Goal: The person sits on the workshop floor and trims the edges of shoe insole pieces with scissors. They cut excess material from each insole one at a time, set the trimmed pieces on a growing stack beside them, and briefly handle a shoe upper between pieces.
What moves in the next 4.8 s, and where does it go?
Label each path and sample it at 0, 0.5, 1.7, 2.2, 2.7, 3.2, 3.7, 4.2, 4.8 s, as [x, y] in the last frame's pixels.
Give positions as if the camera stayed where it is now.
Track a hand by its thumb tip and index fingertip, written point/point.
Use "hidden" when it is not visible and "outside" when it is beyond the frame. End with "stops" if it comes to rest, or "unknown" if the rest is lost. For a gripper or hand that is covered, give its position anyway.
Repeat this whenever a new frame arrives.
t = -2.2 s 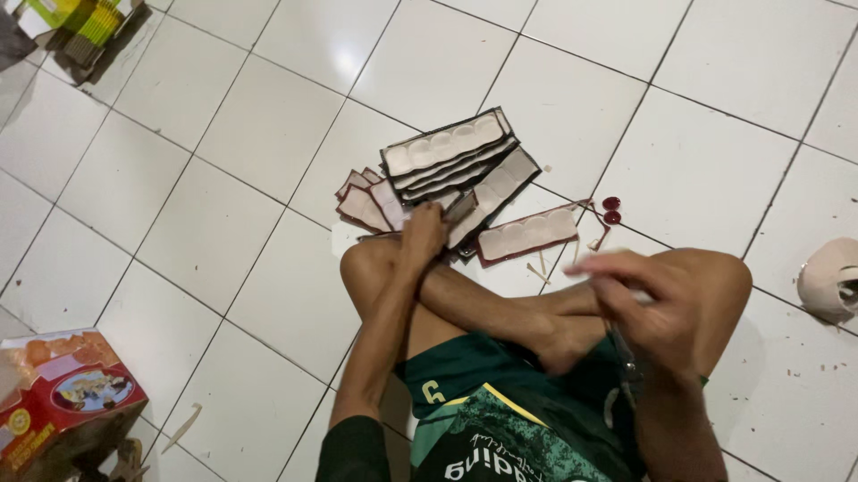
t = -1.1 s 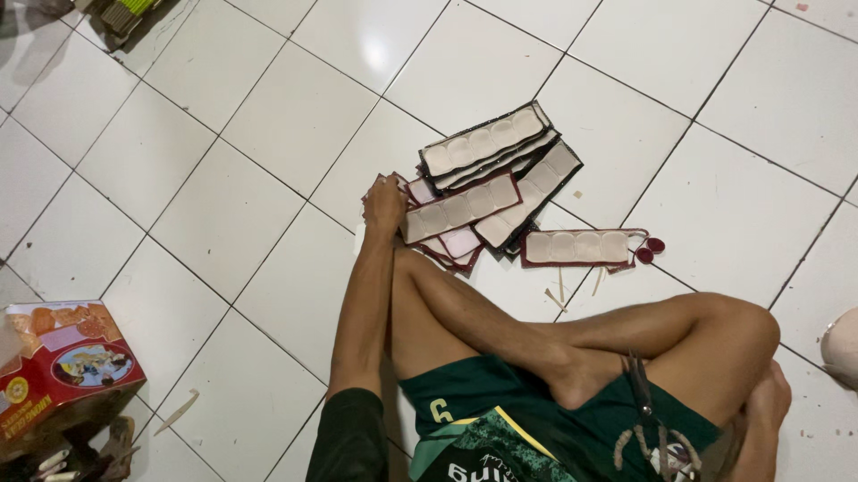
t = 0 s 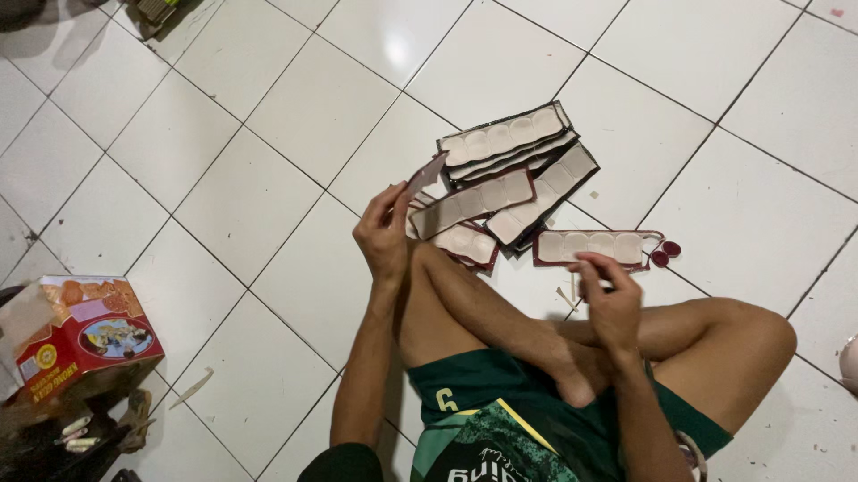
pink insole strip with maroon edge: [425, 177] [509, 247] [627, 203] stops
maroon-edged beige insole strip: [472, 204] [472, 204] [476, 194] [461, 201] [461, 197] [463, 182] stops
bunch of maroon-edged insole strips: [457, 242] [457, 242] [457, 242] [457, 242] [454, 230] [457, 225] [437, 226] [436, 233] [446, 228]
left hand: [406, 194]/[403, 182] [501, 286]/[497, 273] [434, 203]/[425, 192] [410, 209]/[399, 183] [483, 226]/[482, 217] [456, 206]/[460, 194] [438, 219]/[457, 205] [465, 213]/[467, 218] [456, 208]/[462, 198]
right hand: [582, 263]/[577, 252] [510, 270]/[503, 253] [540, 244]/[531, 240] [531, 256]/[528, 250] [481, 262]/[484, 225] [481, 249]/[483, 234] [462, 234]/[482, 223] [473, 226]/[485, 213] [483, 223]/[490, 221]

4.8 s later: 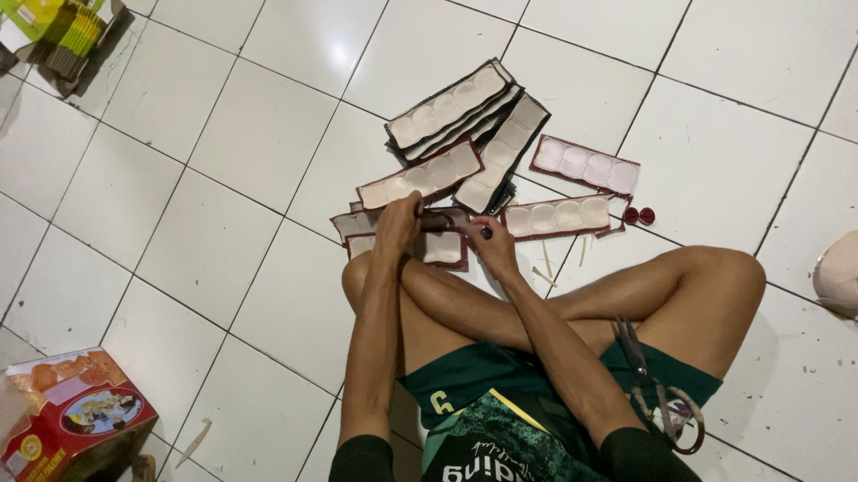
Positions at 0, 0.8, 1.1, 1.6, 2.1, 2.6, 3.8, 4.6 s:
pink insole strip with maroon edge: [585, 166] [585, 166] [585, 166] [585, 166] [585, 166] [585, 166] [585, 166] [629, 151]
maroon-edged beige insole strip: [421, 175] [421, 175] [421, 175] [426, 180] [394, 141] [407, 235] hidden hidden
maroon-edged insole strip with dangling trim: [556, 217] [556, 217] [556, 217] [556, 217] [556, 217] [563, 218] [466, 223] [424, 233]
bunch of maroon-edged insole strips: [405, 233] [404, 228] [408, 222] [408, 229] [404, 225] [404, 238] [392, 246] [392, 246]
left hand: [422, 204]/[425, 193] [441, 211]/[424, 208] [415, 214]/[410, 195] [404, 174]/[403, 144] [362, 158]/[372, 138] [395, 221]/[389, 208] [414, 221]/[421, 205] [476, 203]/[442, 209]
right hand: [451, 213]/[458, 209] [456, 218]/[456, 210] [444, 211]/[446, 193] [437, 219]/[444, 174] [441, 216]/[445, 190] [487, 214]/[502, 181] [504, 233]/[504, 218] [617, 183]/[649, 155]

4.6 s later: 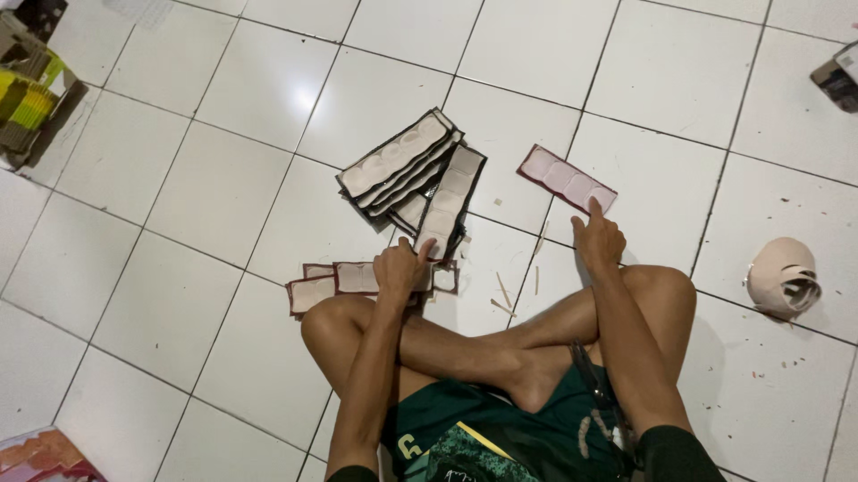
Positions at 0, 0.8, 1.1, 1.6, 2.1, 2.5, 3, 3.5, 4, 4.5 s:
pink insole strip with maroon edge: [567, 181] [562, 178] [558, 177] [533, 206] stops
maroon-edged insole strip with dangling trim: [378, 277] [378, 277] [378, 277] [378, 277] [378, 277] [378, 277] [378, 275] [394, 270] [436, 258] [446, 262]
bunch of maroon-edged insole strips: [362, 288] [362, 288] [362, 288] [362, 288] [362, 288] [362, 288] [365, 288] [363, 258] [388, 245] [401, 250]
stack of black-edged insole strips: [399, 163] [405, 151] [417, 116] [451, 128] stops
black-edged beige insole strip: [450, 202] [450, 202] [450, 202] [488, 193] [500, 177] [526, 172] [537, 179] stops
maroon-edged beige insole strip: hidden hidden [382, 206] [383, 205] [396, 199] [346, 209] [306, 275] [389, 234] stops
left hand: [437, 238]/[406, 246] [404, 196]/[387, 139] [387, 144]/[379, 127] [381, 189]/[353, 179] [372, 189]/[371, 181] [330, 202]/[334, 197] [306, 281]/[281, 294] [368, 228]/[363, 240] [406, 232]/[394, 245] [400, 225]/[408, 234]
right hand: [566, 208]/[591, 181] [569, 208]/[588, 182] [569, 207]/[588, 178] [452, 240]/[462, 195] [462, 208]/[471, 199] [480, 187]/[493, 193] [372, 285]/[371, 219] [364, 275]/[399, 255] [430, 205]/[434, 196] [428, 217]/[443, 217]

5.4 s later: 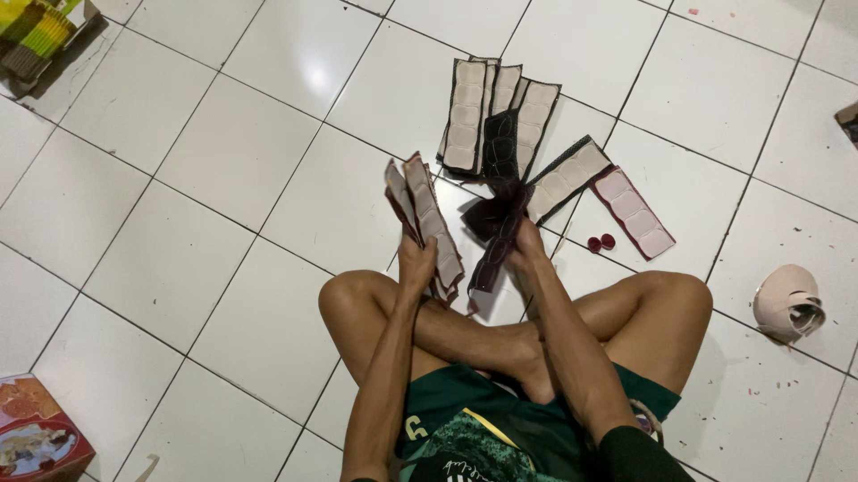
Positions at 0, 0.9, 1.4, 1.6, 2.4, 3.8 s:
maroon-edged insole strip with dangling trim: [499, 252] [514, 285] [520, 283] [525, 281] hidden hidden
bunch of maroon-edged insole strips: [424, 221] [453, 228] [448, 229] [472, 237] [476, 244] [379, 221]
left hand: [439, 219]/[430, 218] [474, 244]/[466, 248] [458, 235]/[463, 256] [466, 240]/[481, 237] [491, 259]/[486, 236] [371, 201]/[327, 211]
right hand: [502, 184]/[484, 189] [479, 191]/[460, 195] [482, 187]/[462, 192] [484, 183]/[463, 187] [481, 217]/[479, 221] [527, 248]/[523, 247]

